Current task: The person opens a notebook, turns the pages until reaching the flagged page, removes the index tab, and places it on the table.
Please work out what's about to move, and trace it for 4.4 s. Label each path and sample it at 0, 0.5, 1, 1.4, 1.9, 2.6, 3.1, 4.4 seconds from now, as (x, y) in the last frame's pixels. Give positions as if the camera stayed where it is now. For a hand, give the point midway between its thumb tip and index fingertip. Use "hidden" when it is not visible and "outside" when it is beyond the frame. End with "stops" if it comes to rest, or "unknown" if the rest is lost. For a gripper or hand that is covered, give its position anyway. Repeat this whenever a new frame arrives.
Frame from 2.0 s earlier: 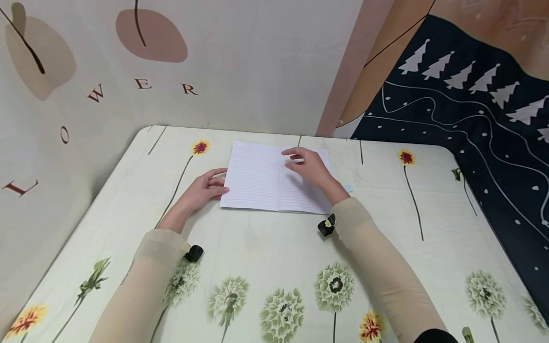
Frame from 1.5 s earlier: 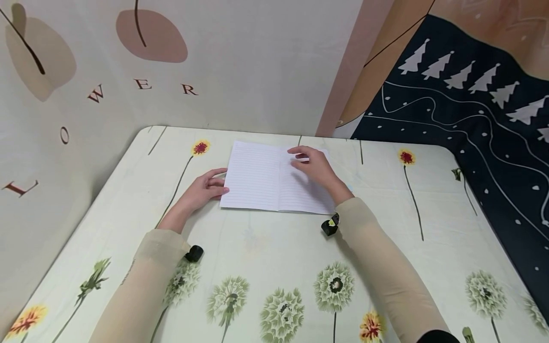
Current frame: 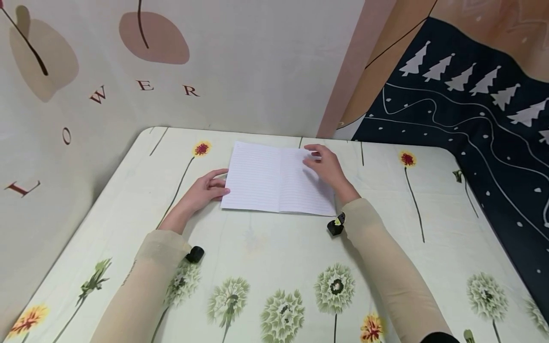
right hand: (297, 154) (303, 153) (313, 159) (314, 159) (314, 158) (323, 152) (318, 155) (308, 154)

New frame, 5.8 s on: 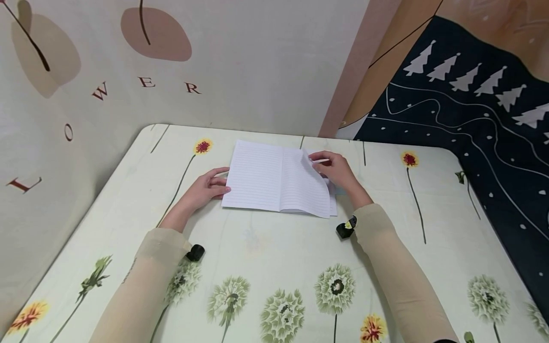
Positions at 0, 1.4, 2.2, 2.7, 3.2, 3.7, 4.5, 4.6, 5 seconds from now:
right hand: (304, 160) (296, 166) (290, 169) (290, 170) (285, 170) (278, 172) (273, 173) (272, 174) (268, 176)

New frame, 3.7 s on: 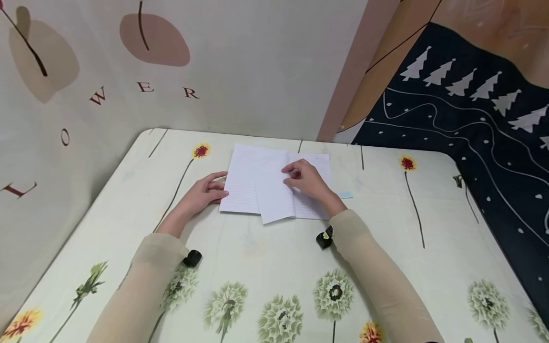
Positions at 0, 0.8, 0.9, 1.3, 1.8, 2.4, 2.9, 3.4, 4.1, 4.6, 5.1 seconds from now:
right hand: (276, 176) (271, 177) (270, 178) (266, 180) (263, 181) (265, 179) (288, 163) (310, 161) (313, 165) (316, 158) (320, 158)

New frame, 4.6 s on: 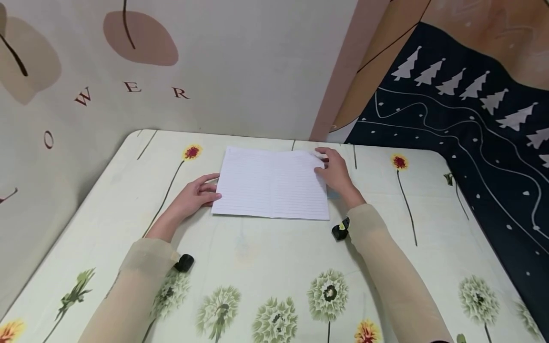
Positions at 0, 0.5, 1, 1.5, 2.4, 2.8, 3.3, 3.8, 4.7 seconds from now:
right hand: (309, 158) (313, 158) (299, 164) (297, 167) (285, 174) (281, 174) (276, 173) (270, 173) (257, 177)

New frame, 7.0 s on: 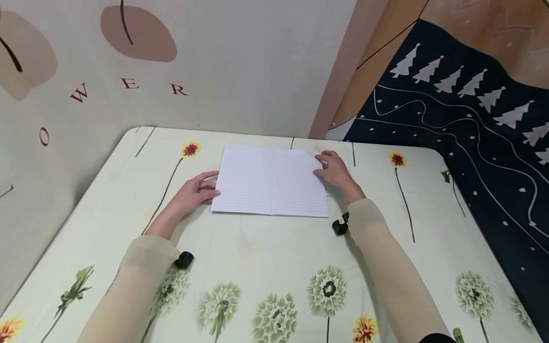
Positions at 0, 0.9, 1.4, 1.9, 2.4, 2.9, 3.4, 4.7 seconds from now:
right hand: (308, 163) (313, 158) (310, 160) (297, 164) (290, 172) (281, 174) (275, 175) (258, 177)

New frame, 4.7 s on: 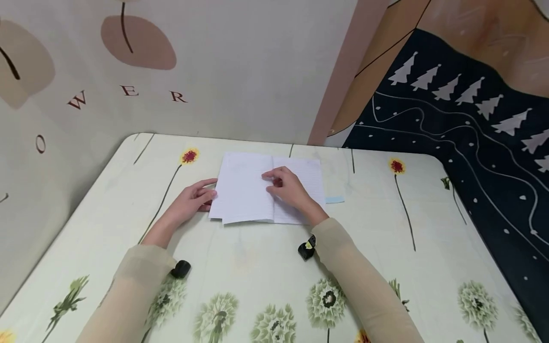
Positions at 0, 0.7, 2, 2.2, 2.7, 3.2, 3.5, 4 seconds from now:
right hand: (257, 183) (256, 181) (284, 158) (286, 157) (293, 155) (301, 155) (304, 156) (306, 162)

